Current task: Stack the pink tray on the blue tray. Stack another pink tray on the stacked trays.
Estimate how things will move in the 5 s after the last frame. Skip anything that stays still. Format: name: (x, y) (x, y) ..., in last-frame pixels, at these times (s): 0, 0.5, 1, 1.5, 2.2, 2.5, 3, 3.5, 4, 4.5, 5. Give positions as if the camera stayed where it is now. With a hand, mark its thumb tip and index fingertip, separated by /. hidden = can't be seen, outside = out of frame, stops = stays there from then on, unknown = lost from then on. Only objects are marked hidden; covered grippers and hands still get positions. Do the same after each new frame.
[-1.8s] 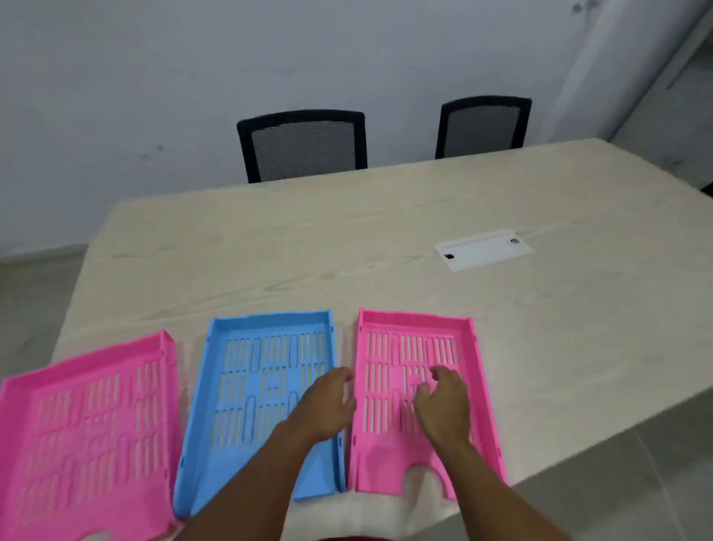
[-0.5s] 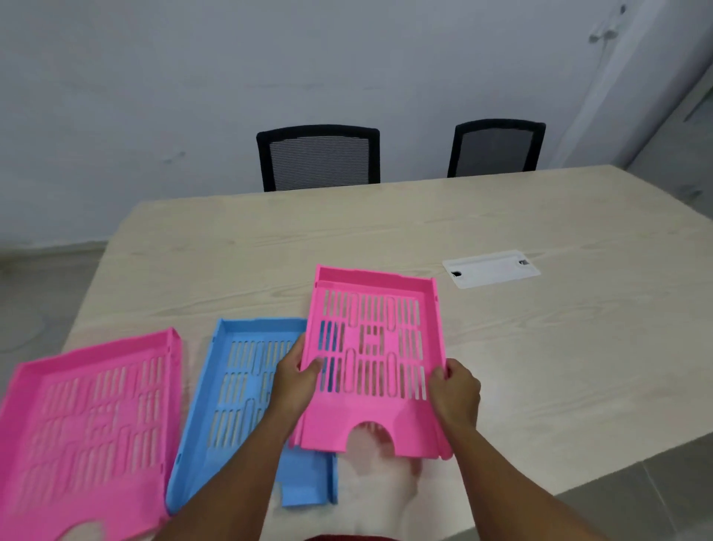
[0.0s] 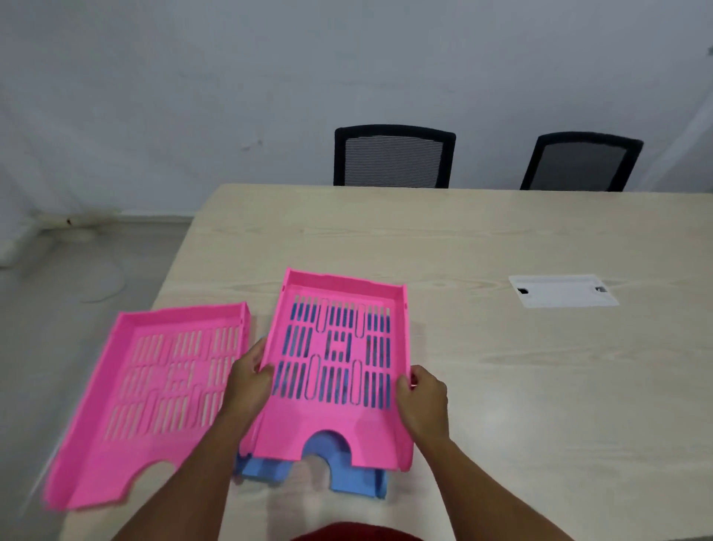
pink plastic tray: (336, 364) (337, 376) (349, 376) (350, 379) (355, 375) stops
pink plastic tray: (169, 393) (169, 393) (169, 393) (169, 393) (169, 393) (173, 389) (186, 397) (187, 360) (316, 342) (357, 359) (357, 362)
left hand: (268, 371)/(267, 338) (270, 389)/(266, 355) (281, 392)/(281, 358) (284, 387)/(282, 364) (170, 390)/(171, 371) (108, 419)/(97, 396) (79, 439)/(86, 429) (66, 400)/(88, 392) (229, 355)/(249, 339) (282, 368)/(292, 348) (286, 352)/(275, 347)
right hand: (407, 379)/(404, 391) (408, 390)/(400, 397) (422, 388)/(411, 392) (417, 383)/(420, 369) (266, 363)/(271, 341) (214, 390)/(228, 365) (238, 390)/(241, 370) (250, 352)/(257, 328) (389, 346)/(393, 325) (430, 361)/(420, 344) (421, 353)/(418, 348)

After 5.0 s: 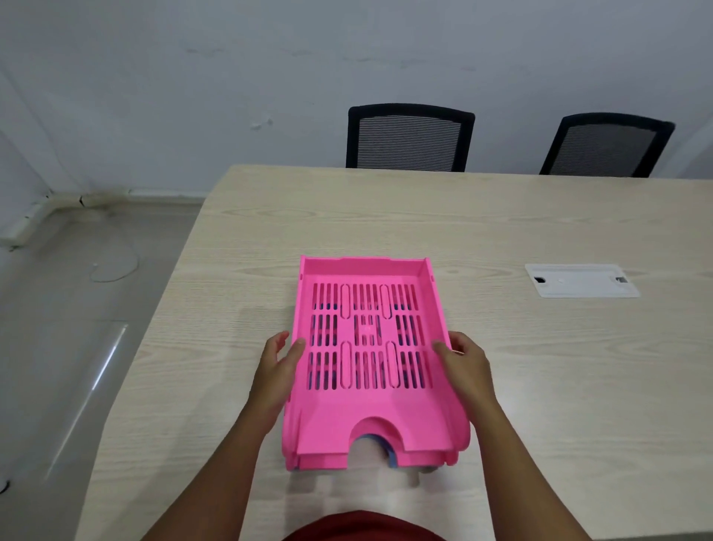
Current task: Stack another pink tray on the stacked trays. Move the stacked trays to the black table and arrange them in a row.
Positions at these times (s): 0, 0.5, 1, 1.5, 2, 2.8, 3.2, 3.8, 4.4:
pink plastic tray: (375, 426) (375, 428) (363, 462) (220, 540) outside outside outside outside outside
blue plastic tray: (389, 451) (391, 453) (383, 480) (263, 531) hidden hidden hidden hidden hidden
pink plastic tray: (370, 348) (369, 349) (341, 377) (176, 449) outside outside outside outside outside
left hand: (301, 338)/(289, 331) (311, 357)/(317, 349) (285, 410)/(291, 400) outside/(96, 524) outside unknown
right hand: (437, 341)/(433, 336) (438, 336)/(410, 352) (412, 356)/(388, 366) (243, 396)/(231, 412) outside outside outside outside outside

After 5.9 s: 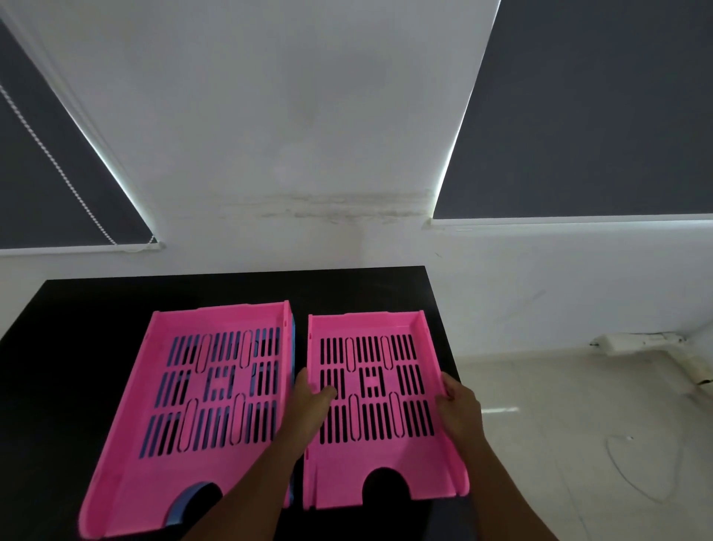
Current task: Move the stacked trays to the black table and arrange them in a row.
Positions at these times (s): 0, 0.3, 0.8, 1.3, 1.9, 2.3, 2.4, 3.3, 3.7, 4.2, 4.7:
pink plastic tray: (212, 402) (212, 402) (212, 402) (215, 401) (117, 390) (84, 423) (93, 423) (119, 415) stops
blue plastic tray: (184, 500) (184, 500) (184, 500) (184, 500) (184, 500) (184, 500) (184, 500) (184, 500) (184, 500) (202, 399) (217, 381)
left hand: (336, 392)/(310, 366) (334, 391)/(325, 364) (257, 371)/(259, 341) (123, 424)/(143, 404) outside outside outside (55, 419)/(51, 395) (134, 433)/(117, 391) (147, 420)/(138, 386) (160, 404)/(151, 370)
right hand: (443, 396)/(425, 387) (441, 393)/(430, 387) (346, 356)/(350, 344) (281, 390)/(281, 367) (156, 376)/(139, 373) (97, 411)/(84, 397) (99, 413)/(88, 400) (171, 387)/(180, 374) (271, 416)/(312, 400) (285, 411)/(307, 386) (297, 400)/(314, 369)

